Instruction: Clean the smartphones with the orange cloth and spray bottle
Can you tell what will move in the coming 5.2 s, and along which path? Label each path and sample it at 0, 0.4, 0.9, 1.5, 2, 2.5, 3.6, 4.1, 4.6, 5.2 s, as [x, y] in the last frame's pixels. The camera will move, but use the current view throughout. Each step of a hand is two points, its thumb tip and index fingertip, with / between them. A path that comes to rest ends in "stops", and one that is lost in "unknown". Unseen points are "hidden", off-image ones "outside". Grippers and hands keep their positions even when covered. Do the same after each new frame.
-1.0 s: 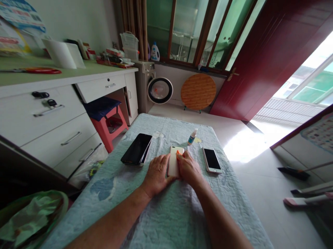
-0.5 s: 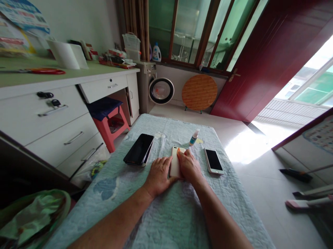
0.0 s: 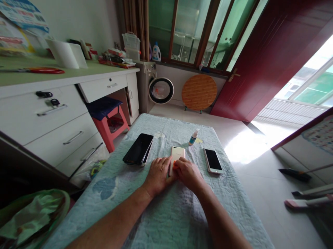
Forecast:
small orange cloth: [175, 167] [177, 156] [186, 158] [186, 162] [186, 159] [180, 171] [175, 160] [184, 154] [184, 164] [182, 163]
left hand: [178, 173]/[173, 158] [179, 175]/[174, 158] [180, 178]/[174, 162] [181, 177]/[175, 166] [180, 177]/[175, 166] [180, 175]/[175, 165] [177, 173]/[176, 160] [181, 177]/[174, 165] stops
right hand: [177, 168]/[176, 171] [179, 158]/[178, 160] [186, 159]/[186, 164] [187, 161]/[186, 167] [186, 158]/[185, 164] [182, 172]/[181, 175] [175, 166]/[172, 169] [185, 157]/[182, 157] [186, 165]/[185, 164] [184, 166]/[181, 164]

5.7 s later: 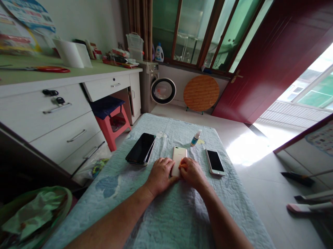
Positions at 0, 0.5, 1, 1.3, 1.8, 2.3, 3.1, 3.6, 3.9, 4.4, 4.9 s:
small orange cloth: [181, 167] [177, 161] [178, 159] [175, 160] hidden hidden hidden hidden hidden hidden hidden
left hand: [181, 176]/[177, 165] [180, 175]/[178, 165] [181, 175]/[177, 157] [178, 175]/[176, 156] [176, 177]/[175, 159] [176, 176]/[176, 164] stops
right hand: [183, 168]/[181, 168] [179, 165]/[176, 167] [179, 164]/[177, 167] [176, 163]/[173, 165] [174, 169]/[171, 171] [174, 170]/[171, 173] [174, 173]/[169, 176] [177, 174]/[171, 177] [174, 175]/[170, 178] stops

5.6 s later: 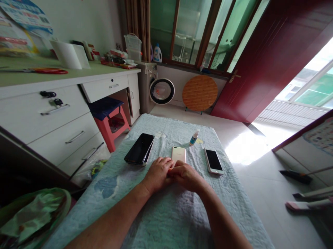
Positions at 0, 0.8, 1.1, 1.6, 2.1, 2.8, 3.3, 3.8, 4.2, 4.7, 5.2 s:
small orange cloth: hidden [180, 172] [184, 169] [180, 159] [176, 159] [180, 162] [181, 160] [185, 161] [186, 164] hidden hidden
right hand: [174, 177]/[168, 180] [185, 175]/[181, 180] [188, 168]/[185, 173] [181, 163]/[178, 166] [176, 164]/[174, 167] [182, 162]/[179, 164] [182, 159]/[181, 162] [187, 162]/[185, 163] [188, 166]/[186, 166] [178, 172]/[176, 171] [184, 168]/[182, 168]

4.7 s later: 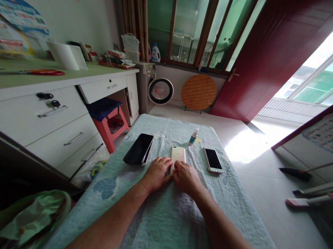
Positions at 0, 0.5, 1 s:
right hand: [177, 171]/[175, 170] [184, 168]/[182, 167] [185, 167]/[184, 166]

